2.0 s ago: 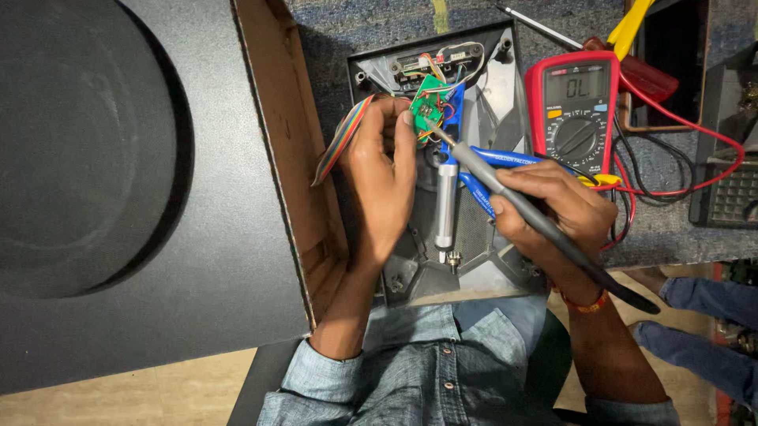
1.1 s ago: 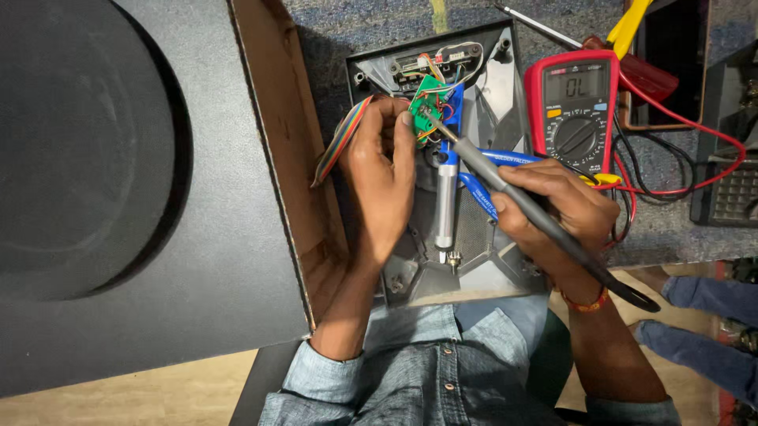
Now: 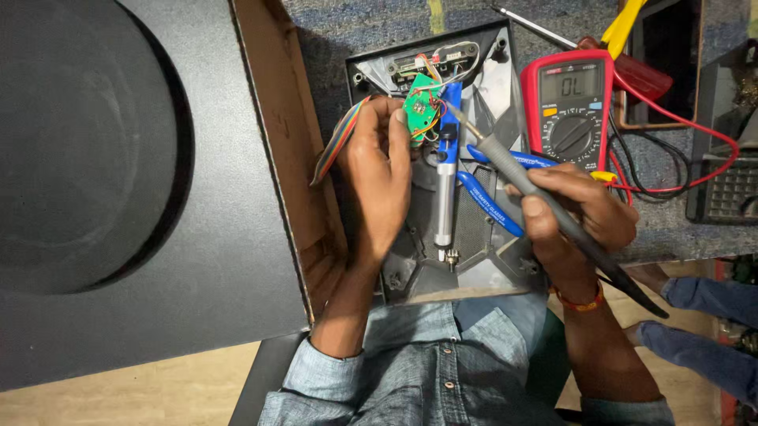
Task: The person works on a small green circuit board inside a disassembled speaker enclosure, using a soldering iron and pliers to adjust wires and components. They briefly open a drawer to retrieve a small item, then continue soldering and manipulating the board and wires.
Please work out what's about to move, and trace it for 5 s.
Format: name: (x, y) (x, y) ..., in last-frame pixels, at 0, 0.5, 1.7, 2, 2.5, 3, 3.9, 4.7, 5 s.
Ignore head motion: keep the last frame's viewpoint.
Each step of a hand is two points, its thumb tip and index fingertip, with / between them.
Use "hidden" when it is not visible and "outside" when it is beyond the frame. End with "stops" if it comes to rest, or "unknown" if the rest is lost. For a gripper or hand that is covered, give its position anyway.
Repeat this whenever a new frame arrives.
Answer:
grey soldering iron: (544, 202) (743, 190) (536, 205) (535, 206) (536, 204) (533, 203) (532, 204) (536, 207) (555, 207)
small green circuit board: (422, 104) (426, 102) (430, 102) (429, 104) (429, 103) (429, 103) (430, 102) (433, 101) (437, 105)
left hand: (399, 115)/(402, 113) (403, 113)/(402, 106) (409, 114)/(410, 109) (410, 116)/(410, 110) (409, 115)/(410, 107) (409, 115)/(409, 108) (411, 114)/(409, 109) (411, 113)/(412, 105) (417, 116)/(419, 112)
right hand: (532, 195)/(543, 180) (717, 234)/(708, 219) (504, 186)/(521, 171) (504, 186)/(519, 168) (509, 185)/(523, 168) (503, 185)/(522, 167) (500, 187)/(518, 168) (505, 188)/(520, 169) (531, 196)/(550, 178)

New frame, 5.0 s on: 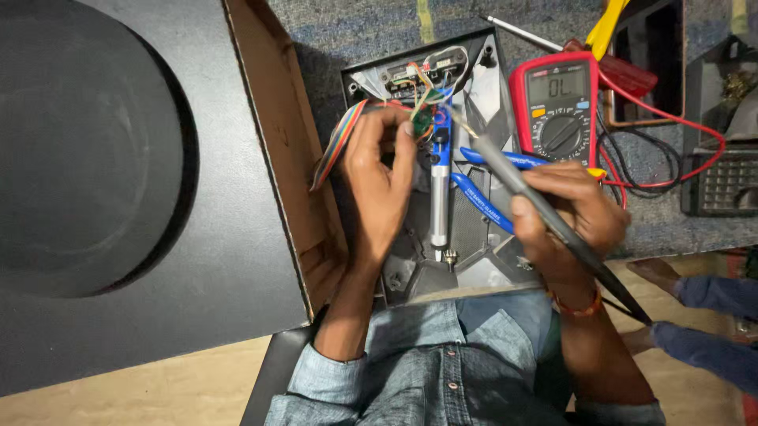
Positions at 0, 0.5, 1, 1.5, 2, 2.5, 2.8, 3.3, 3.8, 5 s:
grey soldering iron: (540, 206) (549, 213) (545, 211) (551, 214) (548, 206) (547, 212) (550, 210) (696, 227) outside outside
small green circuit board: (424, 114) (436, 121) (435, 123) (435, 124) (438, 123) (440, 123) (440, 122) (441, 118) (423, 122) (414, 113)
left hand: (405, 124)/(407, 120) (436, 140)/(417, 114) (435, 141)/(413, 106) (436, 141)/(415, 109) (438, 141)/(419, 112) (439, 142)/(419, 110) (438, 140)/(418, 109) (436, 139)/(418, 106) (427, 137)/(406, 105) (392, 117)/(399, 111)
right hand: (517, 196)/(534, 178) (533, 212)/(551, 191) (517, 199)/(531, 180) (523, 198)/(536, 182) (526, 194)/(542, 176) (516, 198)/(532, 181) (523, 194)/(540, 183) (697, 230)/(715, 221) outside (544, 279)/(548, 266)

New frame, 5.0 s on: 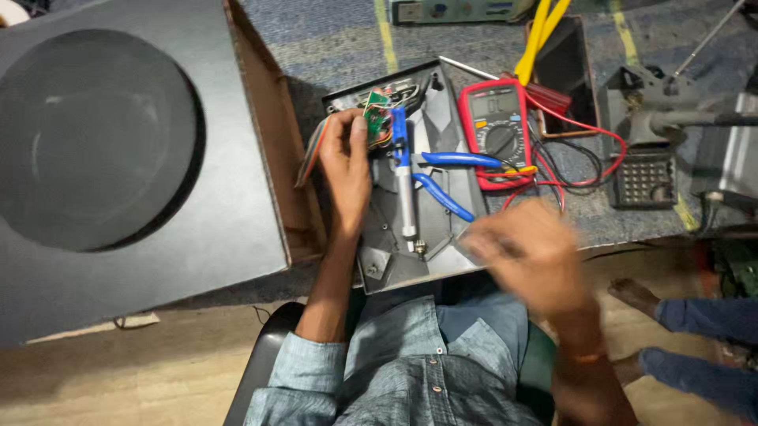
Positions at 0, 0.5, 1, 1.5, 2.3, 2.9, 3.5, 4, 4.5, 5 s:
small green circuit board: (377, 118) (368, 112) (372, 115) (370, 111) (372, 110) (384, 128) stops
small metal potentiometer: (420, 248) (414, 188) (407, 123) (394, 110) (391, 122) (423, 115) (408, 123) (402, 129) stops
left hand: (359, 120)/(365, 118) (349, 121)/(353, 124) (354, 120)/(357, 125) (354, 117)/(358, 123) (359, 118)/(364, 120) (392, 142)/(369, 102) (397, 144)/(364, 93) (395, 143)/(364, 96) (394, 144)/(369, 93) (383, 145)/(366, 91)
right hand: (486, 240)/(487, 227) (425, 262)/(413, 254) (410, 122)/(407, 113) (397, 112)/(393, 102) (394, 129)/(391, 113) (428, 116)/(424, 104) (407, 119)/(410, 110) (403, 128)/(397, 115) (408, 130)/(400, 117) (403, 133)/(401, 121)

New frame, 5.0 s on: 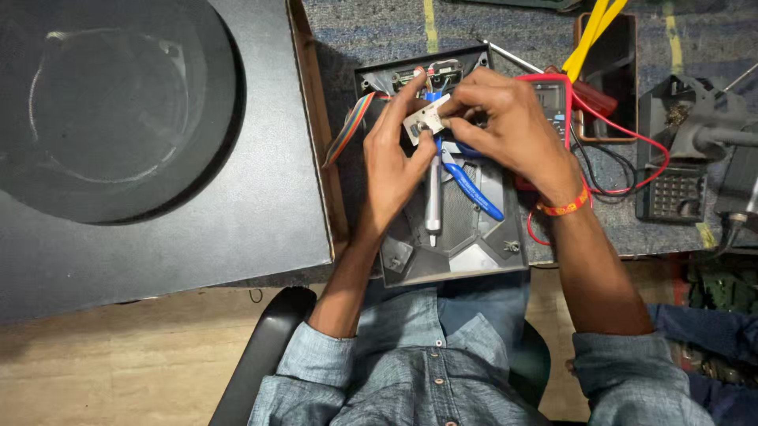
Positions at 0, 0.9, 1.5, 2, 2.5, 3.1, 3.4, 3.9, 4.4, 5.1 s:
small green circuit board: (428, 121) (430, 121) (433, 116) (427, 106) stops
left hand: (426, 135)/(420, 73) (428, 134)/(422, 76) (424, 127)/(413, 75) (400, 105)/(410, 97) (397, 108)/(399, 86) stops
right hand: (450, 124)/(449, 110) (455, 123)/(451, 112) (463, 116)/(455, 76) (446, 99)/(442, 81) (447, 83)/(441, 70) (437, 81)/(435, 68) (433, 102)/(437, 78) (437, 97)/(432, 76) stops

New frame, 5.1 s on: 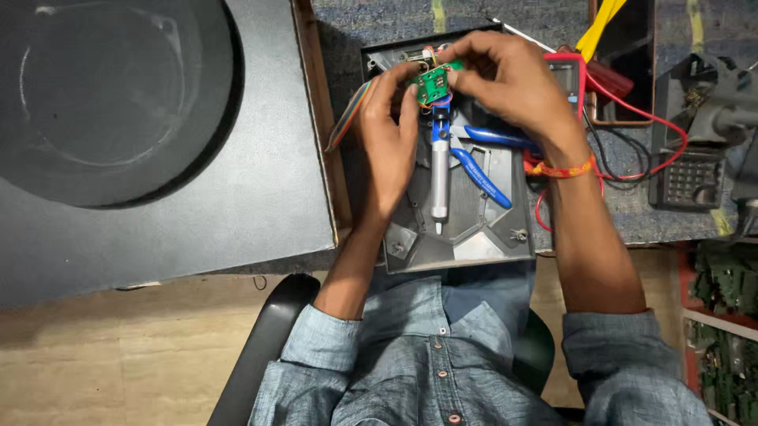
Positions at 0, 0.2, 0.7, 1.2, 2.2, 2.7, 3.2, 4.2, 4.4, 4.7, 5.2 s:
left hand: (411, 88)/(413, 65) (415, 84)/(415, 60) (435, 92)/(436, 65) (435, 94)/(439, 68) (426, 91)/(430, 72) (424, 94)/(429, 74) (422, 94)/(428, 75) stops
right hand: (451, 77)/(445, 58) (464, 72)/(453, 55) (463, 86)/(457, 65) (452, 88)/(453, 70) (443, 79)/(444, 61) (438, 86)/(439, 72) (440, 90)/(438, 73) (443, 87)/(435, 71) (454, 81)/(441, 50) (443, 88)/(438, 60) (448, 85)/(437, 64)

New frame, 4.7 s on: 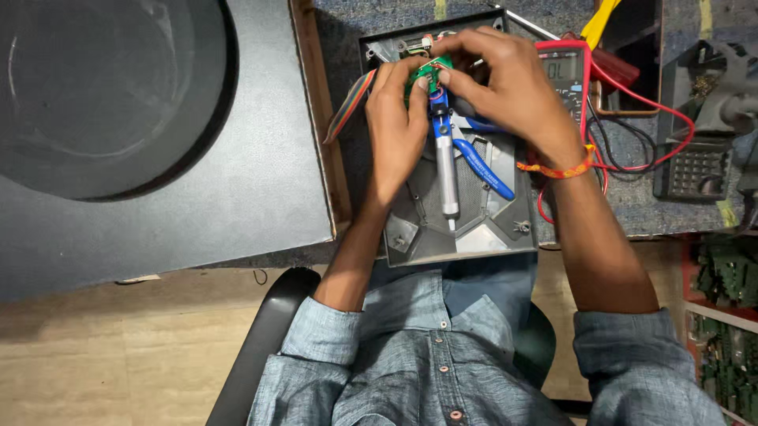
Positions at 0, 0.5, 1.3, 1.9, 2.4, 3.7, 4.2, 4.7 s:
blue-handled cutting pliers: (481, 143) (481, 143) (481, 143) (481, 143) (485, 144) (505, 64) (498, 58) (506, 52)
left hand: (418, 78)/(423, 61) (420, 77)/(423, 60) (421, 78)/(423, 61) (434, 86)/(437, 55) (433, 86)/(434, 62) (417, 76)/(424, 55) stops
right hand: (445, 76)/(439, 46) (450, 72)/(438, 51) (444, 70)/(440, 60) (461, 70)/(459, 45) (475, 195)/(483, 116) (500, 88)/(484, 48) (493, 66)/(486, 58) (495, 73)/(476, 58)

